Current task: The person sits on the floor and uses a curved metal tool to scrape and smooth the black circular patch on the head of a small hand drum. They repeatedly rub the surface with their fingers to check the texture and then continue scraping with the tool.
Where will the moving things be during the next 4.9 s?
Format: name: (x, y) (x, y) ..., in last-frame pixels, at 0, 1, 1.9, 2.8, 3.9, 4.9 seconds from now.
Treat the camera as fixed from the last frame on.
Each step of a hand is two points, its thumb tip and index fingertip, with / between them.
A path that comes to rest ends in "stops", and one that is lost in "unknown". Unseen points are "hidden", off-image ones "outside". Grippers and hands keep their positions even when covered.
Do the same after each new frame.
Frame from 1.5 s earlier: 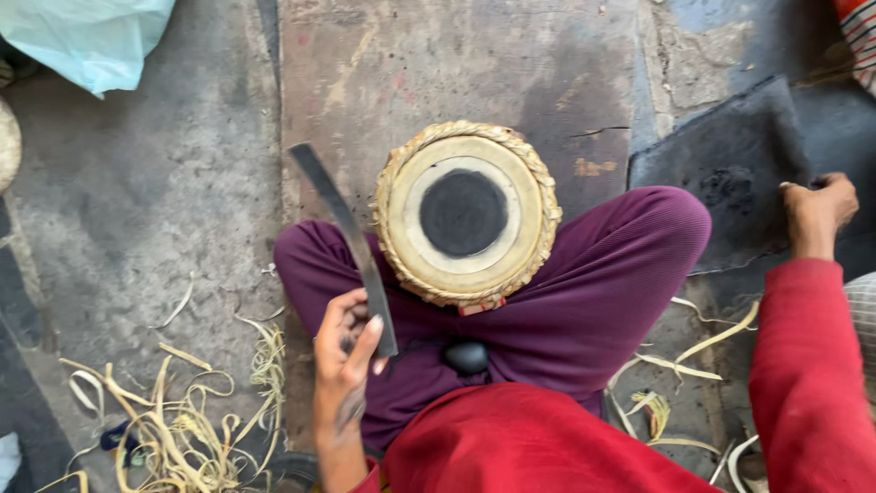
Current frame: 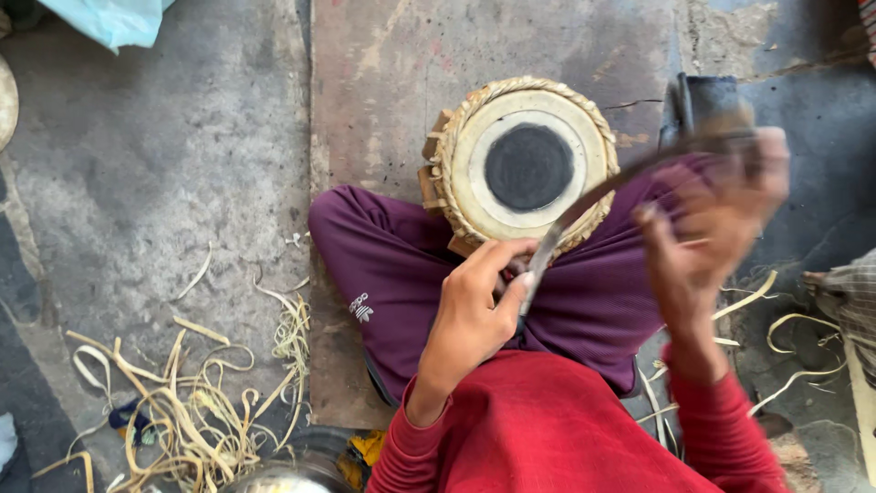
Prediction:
small hand drum: (524, 168) (524, 168) (523, 163) (526, 153) (527, 148) (386, 158)
curved metal scraper: (602, 189) (384, 109) (376, 128) stops
left hand: (527, 277)/(531, 243) (380, 156)/(361, 142) (524, 68)/(521, 67) (522, 60)/(520, 60) (515, 60)/(514, 59) (418, 253)/(370, 189)
right hand: (640, 209)/(707, 148) (517, 214)/(513, 169) (544, 209)/(538, 164) (543, 208)/(543, 161) (507, 185)/(489, 146) (407, 161)/(407, 113)

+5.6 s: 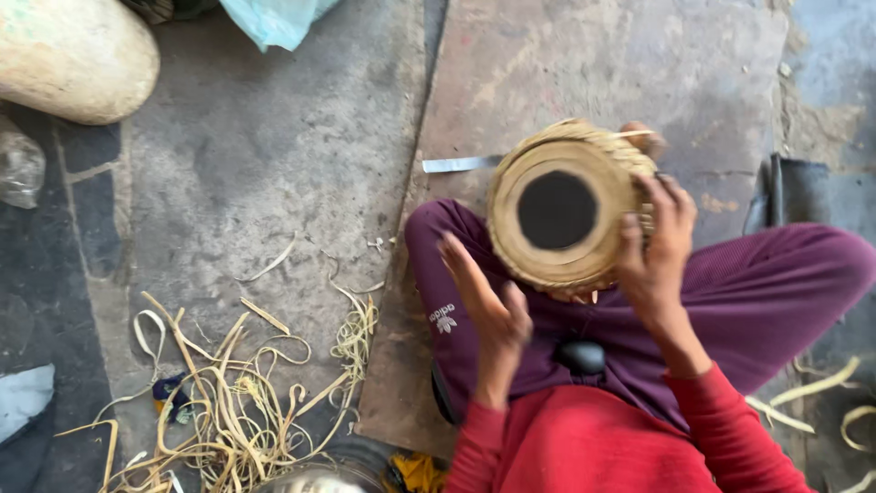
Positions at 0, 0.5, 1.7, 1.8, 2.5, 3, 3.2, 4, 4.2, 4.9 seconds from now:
small hand drum: (568, 205) (671, 200) (675, 208) (676, 209) (676, 210) (670, 209) (668, 208) (672, 210) stops
left hand: (513, 273)/(455, 237) (622, 171)/(608, 143) (615, 188)/(609, 160) stops
right hand: (630, 217)/(644, 178) (684, 236)/(702, 190) (699, 242)/(712, 202) (687, 255)/(702, 213) (692, 221)/(693, 183) (673, 224)/(679, 182) (698, 243)/(715, 202) (666, 229)/(670, 191) (672, 260)/(686, 216) (696, 252)/(701, 216)

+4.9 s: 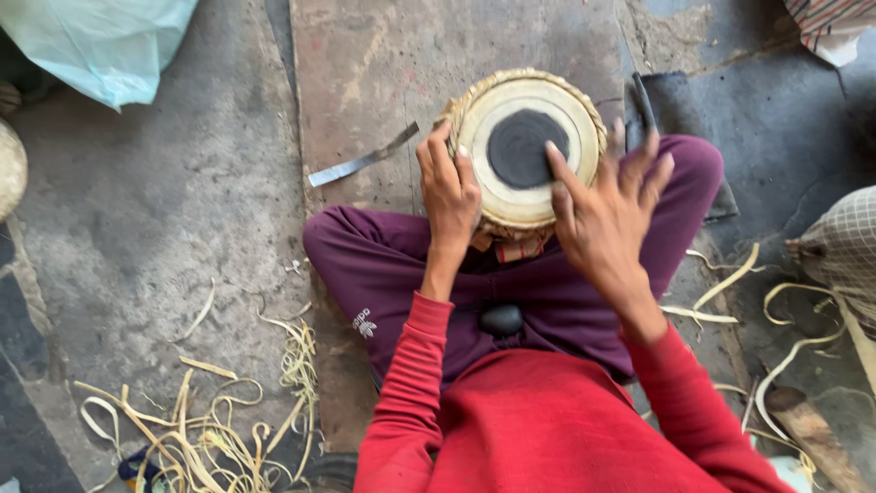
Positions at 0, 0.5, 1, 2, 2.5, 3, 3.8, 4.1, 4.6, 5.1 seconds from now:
small hand drum: (526, 153) (521, 151) (522, 153) (526, 152) (526, 150) (503, 157) (463, 147) (486, 153) (484, 152) (481, 148)
left hand: (461, 151)/(448, 125) (456, 151)/(443, 123) (458, 151)/(445, 124) (465, 152)/(448, 128) (462, 149)/(447, 124) (428, 139)/(405, 120) (569, 171)/(573, 113) (584, 172)/(597, 121) (542, 132)/(548, 92) (565, 131)/(572, 96)
right hand: (550, 192)/(547, 156) (545, 206)/(549, 160) (540, 201)/(538, 163) (534, 190)/(542, 144) (514, 202)/(510, 156) (590, 139)/(612, 118) (585, 123)/(564, 120) (590, 135)/(572, 139) (576, 137)/(566, 127) (570, 142)/(566, 130)

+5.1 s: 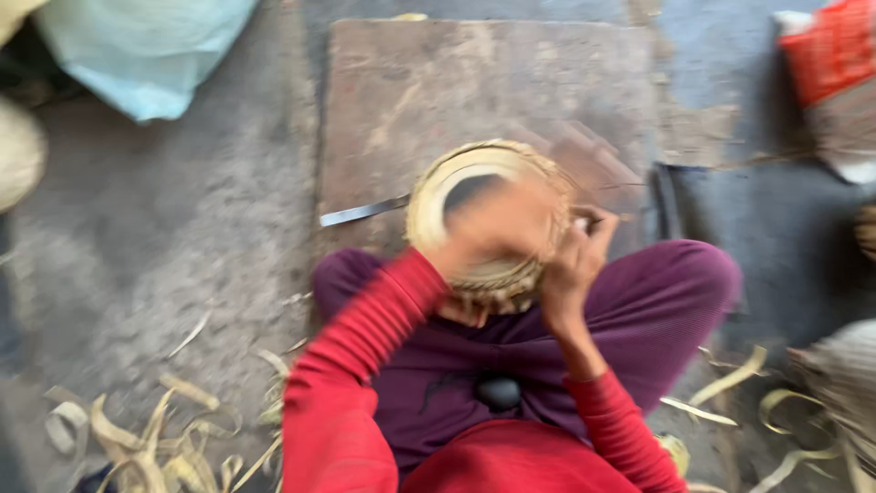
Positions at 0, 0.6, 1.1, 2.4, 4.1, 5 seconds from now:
small hand drum: (490, 226) (485, 216) (499, 225) (522, 240) (529, 246) (505, 249)
left hand: (578, 231)/(589, 195) (553, 184)/(560, 152) (547, 187)/(555, 158) (458, 134)/(453, 99) (448, 266)/(448, 230) (581, 293)/(581, 237)
right hand: (581, 232)/(578, 218) (571, 218)/(581, 207) (582, 225)/(596, 211) (603, 278)/(620, 268) (626, 153)/(632, 128) (488, 416)/(480, 378)

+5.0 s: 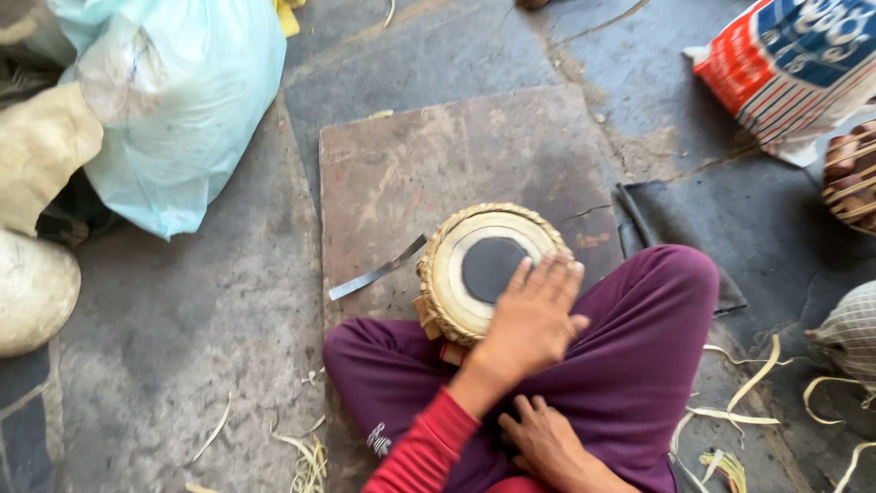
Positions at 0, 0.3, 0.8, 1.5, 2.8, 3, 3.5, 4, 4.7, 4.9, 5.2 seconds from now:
small hand drum: (493, 274) (497, 281) (494, 278) (498, 287) (503, 287) (498, 289) (504, 290) stops
smooth black stone: (512, 422) (518, 436) (657, 392) (659, 390) (580, 338) (510, 297) (489, 294) (522, 211) hidden hidden hidden
left hand: (573, 300)/(559, 248) (572, 285)/(551, 221) (590, 352)/(600, 291) (563, 310)/(574, 252) (475, 253)/(461, 217) (472, 250)/(465, 219) (467, 248)/(466, 222) stops
right hand: (522, 465)/(505, 422) (517, 454)/(507, 414) (628, 375)/(650, 354) (672, 367)/(690, 344) (656, 345)/(612, 297) (533, 281)/(518, 258) (503, 288)/(501, 262) (527, 232)/(528, 233) (543, 218)/(541, 203) (533, 247)/(528, 228) (544, 229)/(539, 215)

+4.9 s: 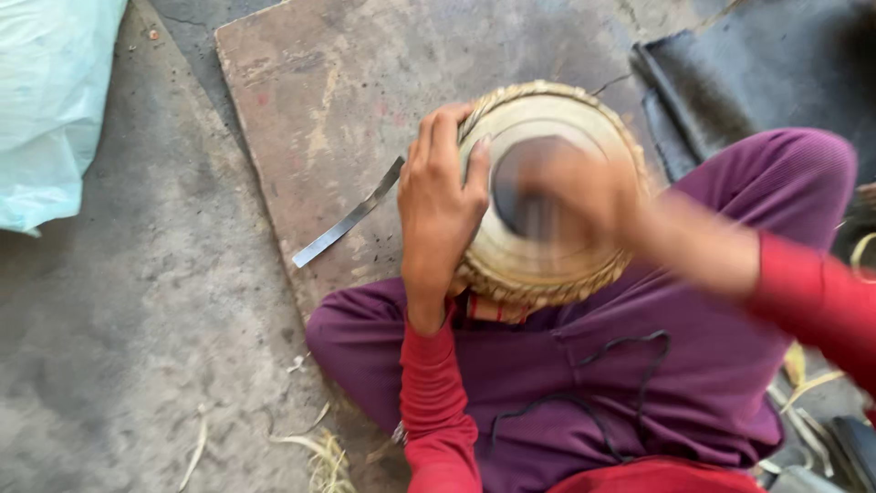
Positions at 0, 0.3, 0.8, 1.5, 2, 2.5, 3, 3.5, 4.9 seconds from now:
left hand: (482, 143)/(463, 110) (479, 144)/(462, 112) (483, 146)/(461, 117) (479, 148)/(459, 119) (479, 143)/(461, 116) (480, 143)/(462, 117) (480, 143)/(463, 121) (465, 137)/(459, 117) (462, 132)/(469, 115)
right hand: (558, 130)/(548, 104) (572, 100)/(567, 76) (584, 65)/(581, 39) (567, 108)/(566, 88) (549, 136)/(542, 117) (563, 113)/(555, 92) (521, 151)/(513, 127) (524, 75)/(525, 50) (496, 118)/(498, 97)

